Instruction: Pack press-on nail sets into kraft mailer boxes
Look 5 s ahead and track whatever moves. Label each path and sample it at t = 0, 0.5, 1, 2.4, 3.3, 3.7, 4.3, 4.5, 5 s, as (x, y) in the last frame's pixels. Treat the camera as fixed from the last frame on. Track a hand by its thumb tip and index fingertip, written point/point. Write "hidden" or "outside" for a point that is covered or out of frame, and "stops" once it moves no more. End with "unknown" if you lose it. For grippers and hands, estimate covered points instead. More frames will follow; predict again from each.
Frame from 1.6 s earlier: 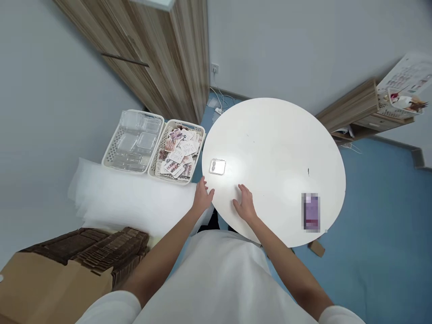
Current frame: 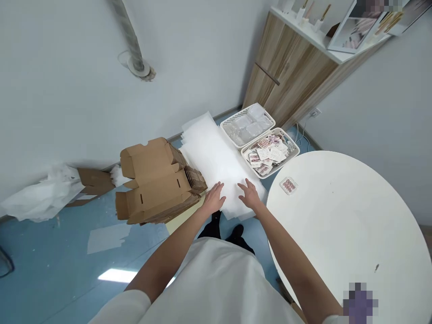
white foam wrap sheet: (219, 164) (217, 161) (216, 161) (317, 244) (316, 242) (315, 240) (320, 246) stops
left hand: (225, 198)/(225, 185) (224, 197)/(223, 184) (224, 195)/(221, 181) (296, 245)/(296, 225) (294, 257)/(303, 251) unknown
right hand: (241, 197)/(238, 185) (236, 181)/(240, 174) (242, 174)/(239, 170) (325, 299)/(322, 285) (311, 287)/(318, 274) (313, 287)/(320, 274) (305, 246)/(311, 235) (294, 219)/(297, 210) (292, 203)/(295, 194)

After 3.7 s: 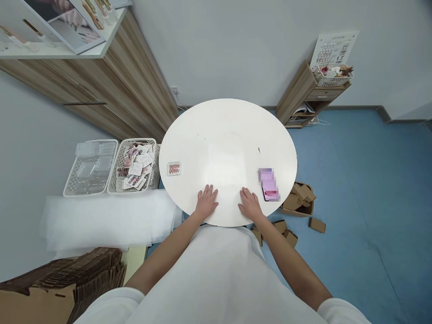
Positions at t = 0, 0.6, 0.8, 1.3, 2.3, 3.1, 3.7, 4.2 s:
clear case of press-on nails: (174, 168) (174, 168) (174, 168) (175, 170) (230, 192) (227, 197) stops
right hand: (241, 204)/(240, 192) (211, 193)/(211, 181) (191, 186)/(193, 177) (179, 180)/(180, 170) (242, 204)/(232, 192) (239, 208)/(237, 209) (237, 213)/(237, 208) (237, 199)/(238, 201)

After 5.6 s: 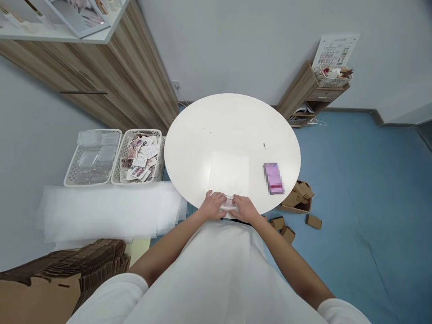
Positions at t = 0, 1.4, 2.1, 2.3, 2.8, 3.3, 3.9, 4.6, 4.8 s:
left hand: (226, 211)/(227, 202) (225, 197)/(230, 184) (221, 205)/(227, 194) (223, 201)/(228, 192) (218, 182)/(219, 178) (215, 180)/(217, 171) (229, 202)/(231, 182) (235, 207)/(237, 188) (234, 202)/(233, 183)
right hand: (232, 211)/(233, 205) (235, 195)/(234, 186) (236, 205)/(233, 198) (236, 202)/(234, 194) (237, 177)/(238, 174) (248, 184)/(253, 179) (240, 178)/(252, 176) (243, 180)/(244, 181) (237, 179)/(238, 179)

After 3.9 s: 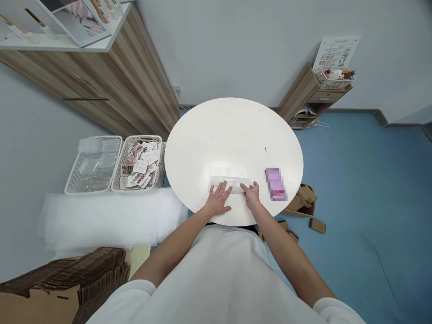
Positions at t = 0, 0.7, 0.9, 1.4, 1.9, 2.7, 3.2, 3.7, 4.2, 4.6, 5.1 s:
white foam wrap sheet: (231, 184) (228, 184) (225, 184) (226, 183) (232, 183) (228, 184) (231, 180) (231, 182) (230, 181) (231, 182) (230, 198)
left hand: (230, 208)/(232, 188) (237, 214)/(238, 194) (236, 209)/(234, 189) (229, 207)/(233, 197) (243, 206)/(242, 192) (218, 191)/(208, 187) (231, 190)/(229, 187) (236, 202)/(238, 191) (231, 196)/(234, 190) (230, 199)/(234, 189) (227, 216)/(232, 200)
right hand: (242, 184)/(254, 181) (244, 186)/(245, 187) (239, 185)/(239, 184) (243, 191)/(240, 184) (244, 197)/(239, 186) (242, 196)/(234, 184) (232, 199)/(229, 186) (236, 186)/(236, 185) (238, 186)/(237, 186) (234, 199)/(230, 187) (234, 212)/(231, 201)

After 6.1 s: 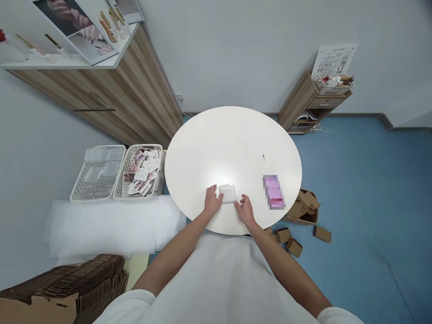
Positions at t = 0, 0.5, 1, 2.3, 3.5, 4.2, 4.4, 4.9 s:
white foam wrap sheet: (227, 193) (227, 193) (228, 194) (178, 173) (175, 170) stops
left hand: (222, 195)/(217, 186) (221, 199)/(215, 190) (221, 200)/(218, 198) (175, 187)/(172, 176) (176, 187)/(167, 176) (182, 242)/(182, 232) (164, 265)/(164, 253) outside
right hand: (237, 202)/(241, 195) (237, 198)/(236, 193) (237, 198)/(236, 194) (182, 185)/(184, 174) (186, 188)/(190, 178) (195, 215)/(194, 213) (178, 230)/(178, 228) (99, 295)/(86, 289)

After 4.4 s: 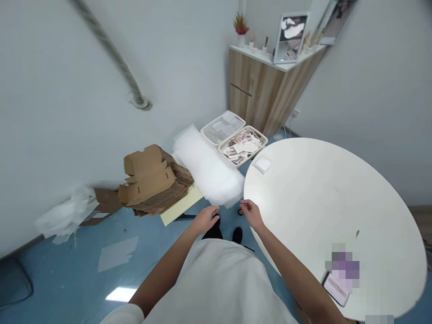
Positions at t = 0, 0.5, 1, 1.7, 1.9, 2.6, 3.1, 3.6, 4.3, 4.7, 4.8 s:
flat kraft mailer box blank: (146, 176) (146, 176) (147, 176) (146, 175) (145, 174) (142, 171) (143, 166) (159, 163) (229, 180) (288, 217) (294, 221)
left hand: (219, 216)/(221, 209) (151, 198)/(150, 191) (149, 198)/(150, 195) (144, 196)/(148, 198) (141, 197)/(147, 197) (137, 201)/(143, 197) (131, 199)/(126, 190) (131, 190)/(128, 183) (197, 186)/(200, 181) (261, 207)/(264, 203) (268, 211)/(271, 206)
right hand: (241, 206)/(240, 204) (185, 192)/(183, 182) (172, 182)/(165, 171) (164, 196)/(167, 195) (163, 194)/(166, 188) (160, 175)/(159, 164) (155, 165)/(159, 156) (172, 165)/(179, 158) (253, 207)/(256, 201) (311, 257)/(310, 249) (313, 262)/(313, 253)

